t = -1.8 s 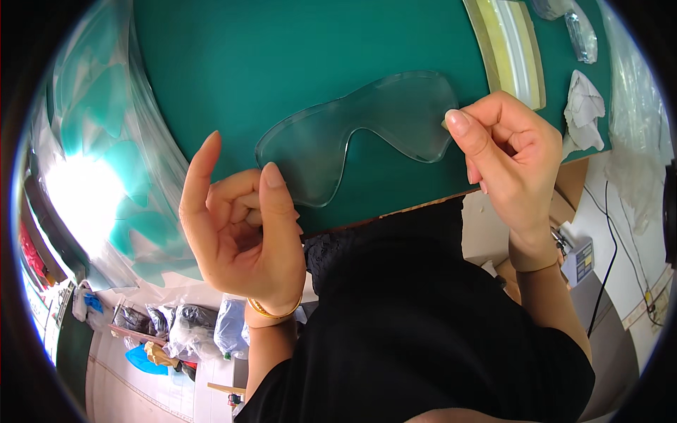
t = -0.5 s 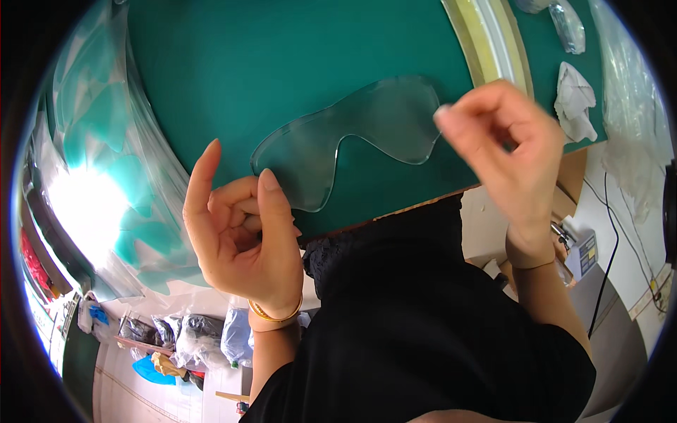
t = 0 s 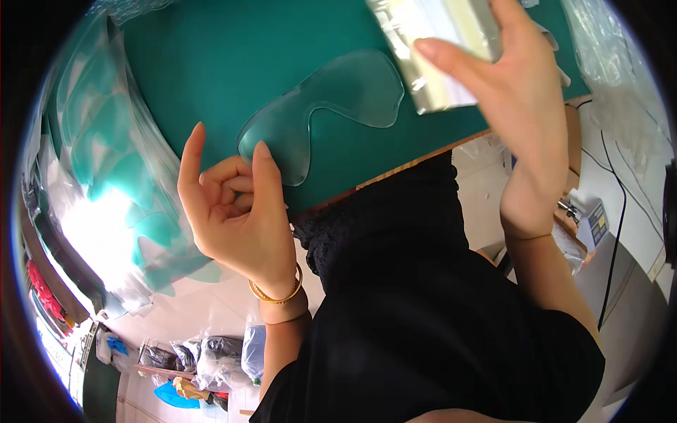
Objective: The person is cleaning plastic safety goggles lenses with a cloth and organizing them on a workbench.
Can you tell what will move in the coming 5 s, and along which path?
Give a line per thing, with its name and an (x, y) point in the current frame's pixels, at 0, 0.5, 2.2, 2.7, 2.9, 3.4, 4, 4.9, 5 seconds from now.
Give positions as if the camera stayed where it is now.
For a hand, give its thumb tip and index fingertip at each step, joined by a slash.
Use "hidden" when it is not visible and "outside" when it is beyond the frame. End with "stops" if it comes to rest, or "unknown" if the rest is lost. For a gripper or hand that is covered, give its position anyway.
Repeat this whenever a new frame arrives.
clear goggle lens: (318, 102) (318, 102) (318, 102) (318, 102) (318, 102) (318, 102) (318, 102) (318, 102) (303, 94)
lens-shaped protective film: (318, 103) (316, 101) (278, 144) (278, 144) (278, 144) (278, 144) (278, 144) (278, 144) (306, 99)
shiny tape-wrapped squeegee card: (436, 48) (447, 58) (283, 77) (304, 92) (300, 96) (285, 102) (261, 108) (426, 10) outside
left hand: (263, 149)/(202, 130) (261, 151)/(202, 130) (248, 177)/(187, 147) (260, 174)/(201, 140) (263, 169)/(203, 134) (253, 175)/(183, 150) (261, 192)/(190, 153) (247, 190)/(222, 161) (274, 159)/(241, 117)
right hand: (422, 39)/(455, 6) (448, 52)/(480, 24) (295, 96)/(320, 61) (303, 98)/(327, 51) (306, 79)/(338, 32) (296, 94)/(327, 41) (288, 110)/(304, 62) outside outside

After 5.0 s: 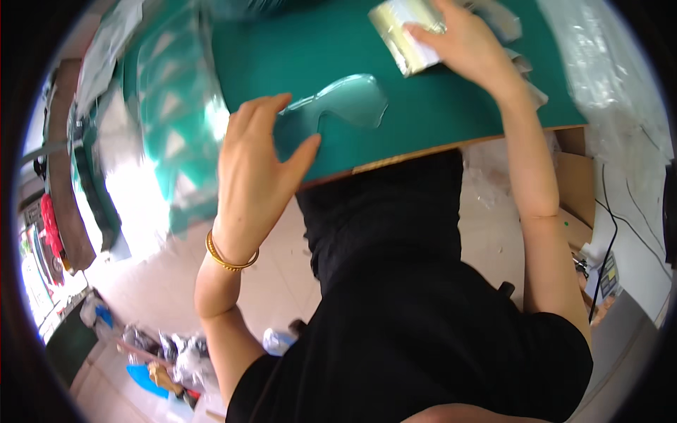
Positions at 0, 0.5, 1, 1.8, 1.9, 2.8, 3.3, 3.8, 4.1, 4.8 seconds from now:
clear goggle lens: (328, 104) (254, 7) outside hidden hidden hidden hidden hidden hidden hidden
clear goggle lens: hidden (469, 8) (352, 89) (325, 112) stops
lens-shaped protective film: (328, 104) (254, 7) outside hidden hidden hidden hidden hidden hidden hidden
shiny tape-wrapped squeegee card: (408, 33) (395, 42) stops
white cleaning cloth: (527, 78) (527, 78) (527, 78) (352, 119) (334, 128) (294, 144) (346, 110) (509, 76) (513, 69) (513, 69)
clear plastic backing sheet: hidden hidden hidden hidden hidden hidden hidden hidden (203, 152) (191, 166)
left hand: (300, 139)/(285, 105) (243, 42)/(230, 11) outside (313, 166)/(284, 120) (312, 167)/(284, 120) (311, 171)/(285, 124) (309, 170)/(283, 124) (308, 171)/(273, 122) (144, 149)/(130, 144) (139, 187)/(143, 187)
right hand: (406, 29)/(421, 14) (483, 19)/(488, 10) (379, 82)/(385, 70) (369, 112)/(356, 89) (356, 126)/(340, 105) (321, 138)/(308, 132) (367, 114)/(356, 105) (512, 62)/(516, 57) (505, 14)/outside (205, 168)/(180, 110)

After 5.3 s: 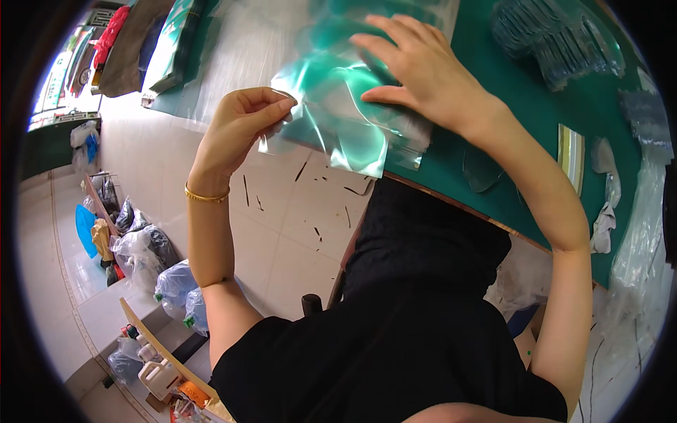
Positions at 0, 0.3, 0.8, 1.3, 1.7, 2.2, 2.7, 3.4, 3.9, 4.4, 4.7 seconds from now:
lens-shaped protective film: (333, 95) (326, 83) (419, 98) (529, 139) (508, 204) (502, 174) (500, 174) (499, 174) (498, 172) (500, 169) (494, 163)
shiny tape-wrapped squeegee card: (571, 157) (571, 157) (571, 157) (571, 157) (571, 157) (571, 157) (571, 157) (571, 157) (571, 157) (569, 177) (544, 175)
left hand: (290, 103)/(295, 105) (307, 85)/(314, 83) (300, 97)/(272, 61) (455, 107)/(480, 106) (474, 198)/(467, 181) (463, 165)/(460, 126) (458, 168)/(455, 126) (458, 167)/(456, 124) (456, 164)/(451, 124) (462, 162)/(456, 121) (463, 160)/(457, 121)
right hand: (367, 91)/(358, 38) (322, 89)/(327, 72) outside (555, 184)/(580, 149) (565, 211)/(561, 208) (549, 187)/(543, 196) (546, 188)/(542, 198) (545, 187)/(542, 198) (544, 187)/(540, 196) (571, 169)/(589, 174) (537, 183)/(561, 174)

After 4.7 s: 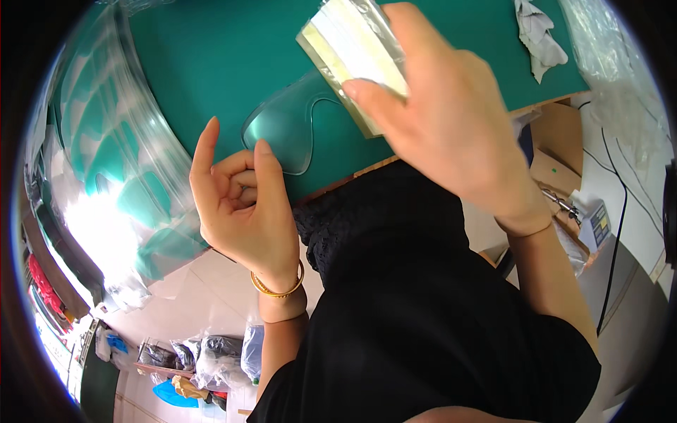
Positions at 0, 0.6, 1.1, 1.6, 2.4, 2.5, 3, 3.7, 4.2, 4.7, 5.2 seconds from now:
clear goggle lens: (309, 97) (309, 97) (309, 97) (309, 97) (309, 97) (309, 97) (309, 97) (309, 97) (304, 72) hidden hidden
clear goggle lens: hidden hidden hidden hidden hidden hidden hidden hidden outside (320, 79) (312, 79)
lens-shaped protective film: (307, 99) (318, 91) (316, 91) (332, 96) (286, 131) (286, 131) (286, 131) (286, 131) (294, 75) hidden hidden
shiny tape-wrapped squeegee card: (358, 63) (425, 66) (426, 59) (414, 54) (284, 76) (301, 65) (273, 97) outside outside stops
left hand: (264, 145)/(215, 125) (260, 144)/(216, 121) (260, 141)/(214, 117) (279, 134)/(172, 99) (262, 166)/(201, 134) (263, 167)/(202, 133) (266, 167)/(206, 129) (235, 167)/(213, 137) (288, 97)/(278, 62) unknown
right hand: (369, 76)/(395, 27) (428, 63)/(454, 36) (441, 76)/(478, 50) (413, 45)/(445, 18) (304, 88)/(333, 54) (307, 65)/(342, 29) (297, 115)/(315, 63) outside outside (345, 69)/(319, 34) (531, 19)/(532, 5)

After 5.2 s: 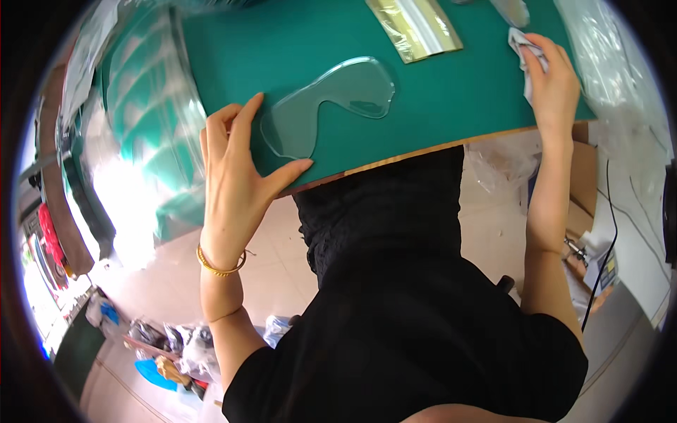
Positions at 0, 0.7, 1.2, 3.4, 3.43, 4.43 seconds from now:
lens-shaped protective film: hidden hidden hidden (151, 153) (152, 146) (369, 205)
white cleaning cloth: (528, 58) (291, 152) (291, 102) (542, 73) stops
left hand: (298, 158)/(262, 100) (307, 161)/(273, 108) (305, 164)/(273, 111) (184, 238)/(183, 236) (185, 239)/(184, 238) (312, 229)/(293, 212)
right hand: (524, 47)/(526, 33) (315, 140)/(307, 137) (318, 108)/(312, 102) (141, 107)/(157, 107) (137, 81)/(154, 87) (512, 183)/(451, 122)

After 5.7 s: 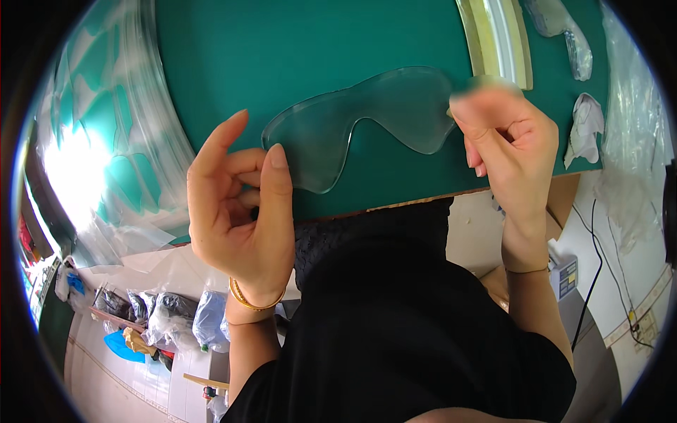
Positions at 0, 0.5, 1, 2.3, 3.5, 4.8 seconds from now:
lens-shaped protective film: (362, 111) (362, 111) (362, 110) (357, 101) (297, 153) (297, 153)
shiny tape-wrapped squeegee card: (497, 40) (497, 40) (497, 40) (514, 99) (296, 87) (342, 80)
left hand: (276, 153)/(237, 119) (274, 149)/(235, 117) (274, 152)/(234, 117) (274, 137)/(241, 100) (272, 158)/(221, 110) (279, 172)/(289, 163)
right hand: (454, 101)/(456, 115) (453, 102)/(455, 116) (447, 105)/(453, 119) (520, 96)/(559, 92) (312, 115)/(361, 72) (347, 92)/(407, 57)

